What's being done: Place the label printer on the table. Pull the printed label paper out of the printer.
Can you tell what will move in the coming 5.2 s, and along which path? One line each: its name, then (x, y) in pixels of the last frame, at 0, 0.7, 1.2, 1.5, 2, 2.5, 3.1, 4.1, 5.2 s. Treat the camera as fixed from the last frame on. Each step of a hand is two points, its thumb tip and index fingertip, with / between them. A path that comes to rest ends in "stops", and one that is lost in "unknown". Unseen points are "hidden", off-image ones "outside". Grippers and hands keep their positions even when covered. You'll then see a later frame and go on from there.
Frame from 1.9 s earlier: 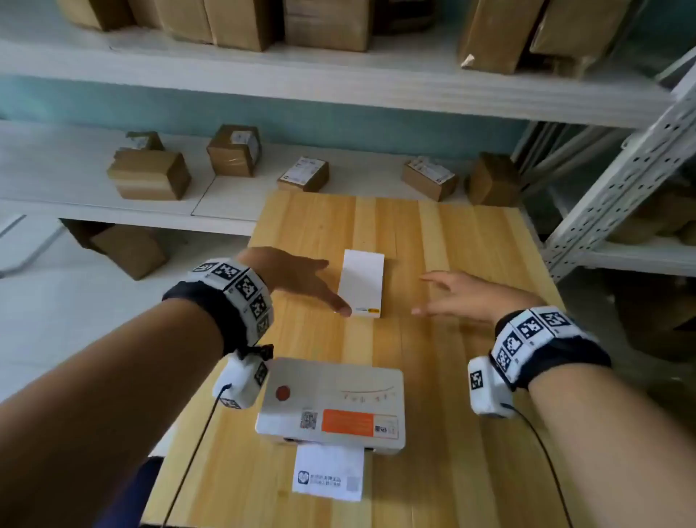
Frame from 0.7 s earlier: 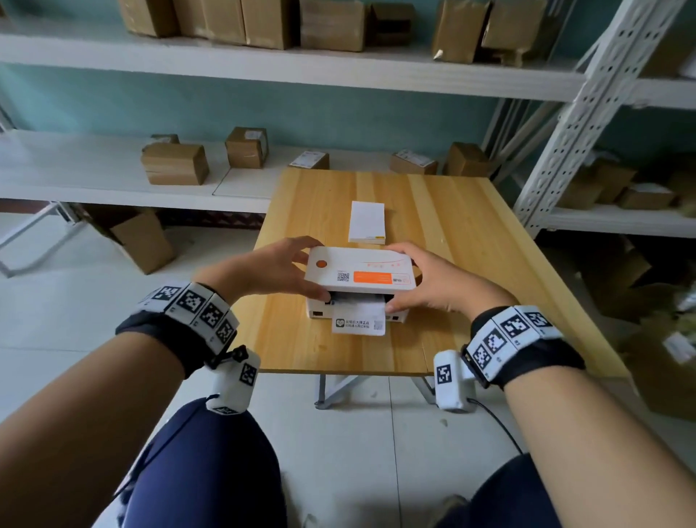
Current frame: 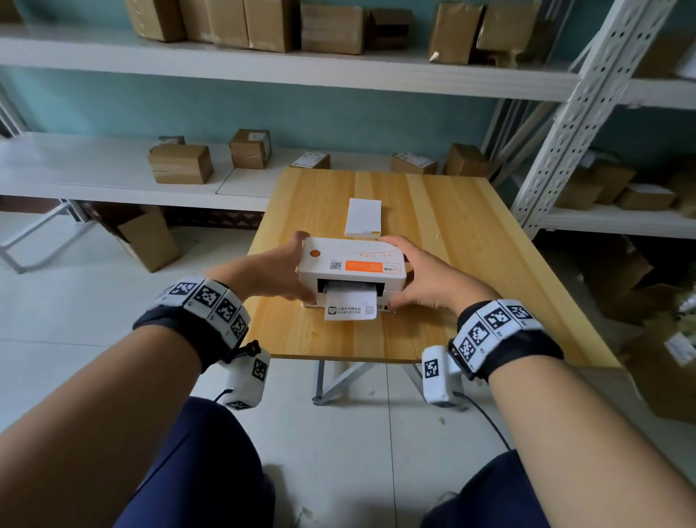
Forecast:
left hand: (310, 303)/(315, 243) (314, 305)/(316, 248) (303, 282)/(318, 246) (302, 258)/(318, 243) (304, 253)/(320, 240) (305, 253)/(322, 241) (305, 254)/(323, 243) (306, 256)/(313, 238) (308, 249)/(317, 237)
right hand: (393, 311)/(377, 243) (389, 311)/(378, 238) (401, 284)/(385, 234) (407, 266)/(390, 235) (406, 264)/(391, 246) (407, 266)/(395, 250) (405, 267)/(396, 251) (405, 268)/(398, 251) (411, 264)/(402, 241)

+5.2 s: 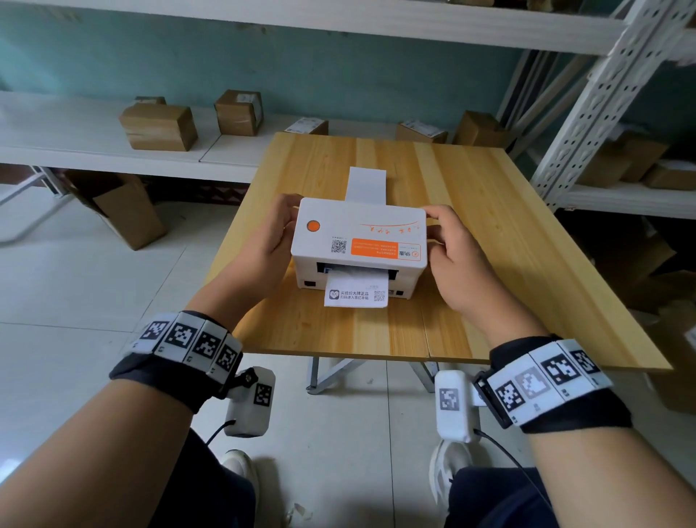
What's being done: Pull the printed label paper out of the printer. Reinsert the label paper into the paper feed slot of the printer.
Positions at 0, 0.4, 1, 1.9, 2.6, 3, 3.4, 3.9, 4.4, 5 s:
white label printer with orange sticker: (359, 243) (359, 243) (360, 243) (359, 241) (356, 241) (352, 245) (341, 248) (359, 243) stops
printed label paper: (357, 288) (357, 288) (357, 288) (357, 288) (362, 274) (384, 240) (395, 219) (452, 208) (454, 222) (446, 269)
left hand: (299, 221)/(309, 207) (300, 222)/(310, 209) (335, 257)/(320, 208) (341, 263)/(322, 215) stops
right hand: (425, 241)/(414, 214) (405, 236)/(415, 199) (385, 275)/(416, 211) (404, 305)/(405, 246) (386, 282)/(389, 283) (416, 235)/(418, 238) (442, 213)/(446, 210) (459, 216)/(459, 198) (454, 257)/(456, 229) (469, 282)/(459, 270)

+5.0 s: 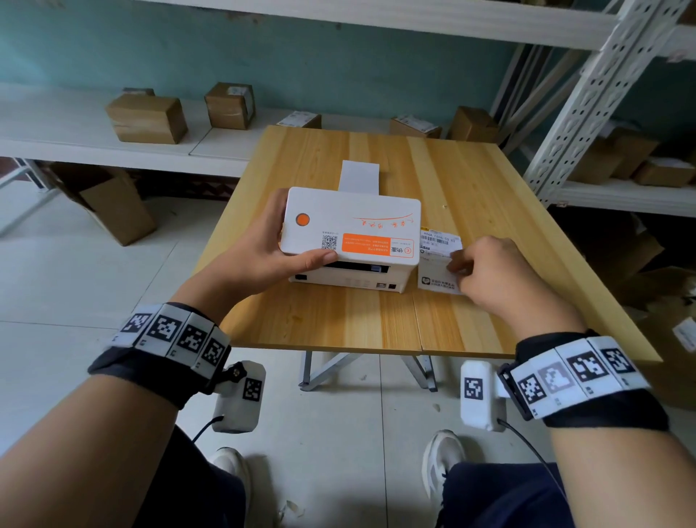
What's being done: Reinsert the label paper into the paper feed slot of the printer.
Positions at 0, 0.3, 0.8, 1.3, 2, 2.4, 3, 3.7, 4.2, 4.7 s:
right hand: (462, 276)/(452, 263) (423, 277)/(430, 249) (421, 275)/(434, 245) (421, 281)/(428, 261) (427, 270)/(433, 249) (430, 228)/(442, 244) (406, 202)/(405, 191) (366, 202)/(363, 195) (368, 196)/(370, 201) (396, 175)/(406, 200)

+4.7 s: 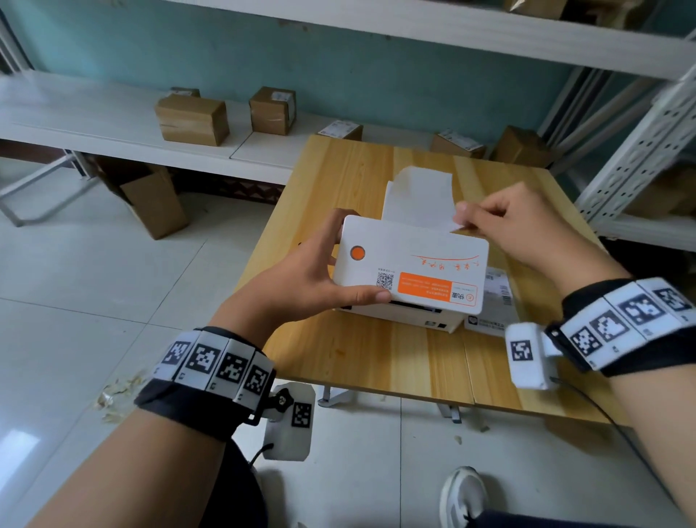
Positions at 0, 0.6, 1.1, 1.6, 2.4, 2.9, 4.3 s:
blank white label sheet with yellow mark: (423, 199) (428, 211) (431, 209) (432, 216) (425, 212) (421, 214) (425, 223)
left hand: (386, 294)/(366, 229) (388, 300)/(369, 229) (384, 291)/(369, 227) (388, 316)/(373, 245) (397, 271)/(392, 248) (388, 251)/(391, 255) (385, 246)/(388, 264)
right hand: (458, 207)/(463, 233) (493, 221)/(445, 257) (490, 233)/(443, 256) (483, 252)/(455, 245) (467, 256)/(465, 242) (466, 255)/(462, 242) (461, 246)/(448, 237)

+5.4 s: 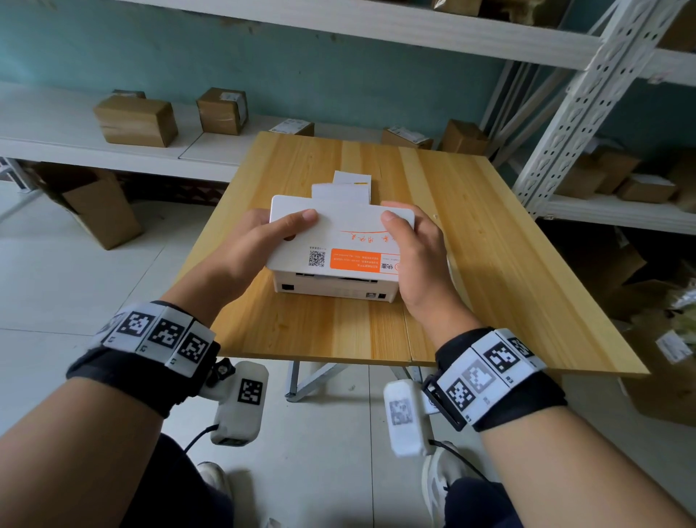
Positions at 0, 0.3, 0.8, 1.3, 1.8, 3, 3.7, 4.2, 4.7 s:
blank white label sheet with yellow mark: (340, 195) (347, 195) (342, 200) (341, 286) (343, 290) (337, 288) (332, 286) (342, 288) (346, 288)
right hand: (386, 215)/(378, 205) (385, 213)/(378, 205) (385, 214)/(377, 204) (388, 212)/(374, 203) (395, 205)/(380, 190) (399, 218)/(386, 208) (400, 213)/(388, 201) (401, 213)/(384, 203) (404, 210)/(380, 206)

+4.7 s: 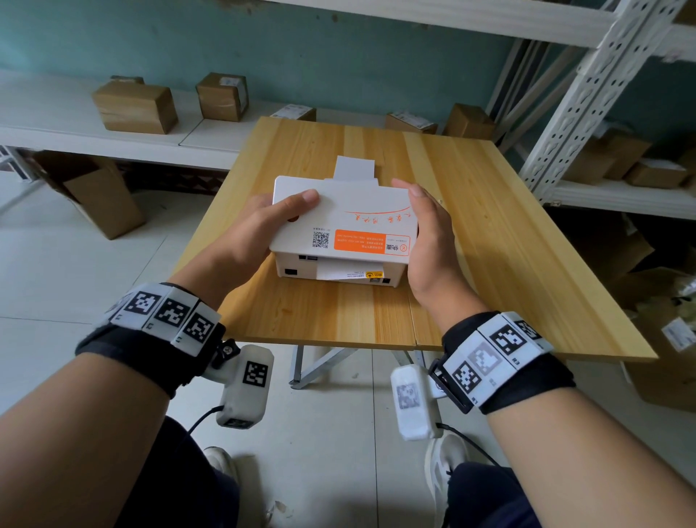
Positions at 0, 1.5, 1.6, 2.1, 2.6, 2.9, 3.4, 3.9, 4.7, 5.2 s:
right hand: (410, 191)/(385, 187) (407, 188)/(381, 192) (406, 189)/(381, 192) (391, 192)/(380, 200) (390, 193)/(380, 203) (390, 194)/(380, 204) (390, 195)/(379, 203) (390, 193)/(379, 204) (391, 193)/(405, 171) (330, 305)/(354, 264)

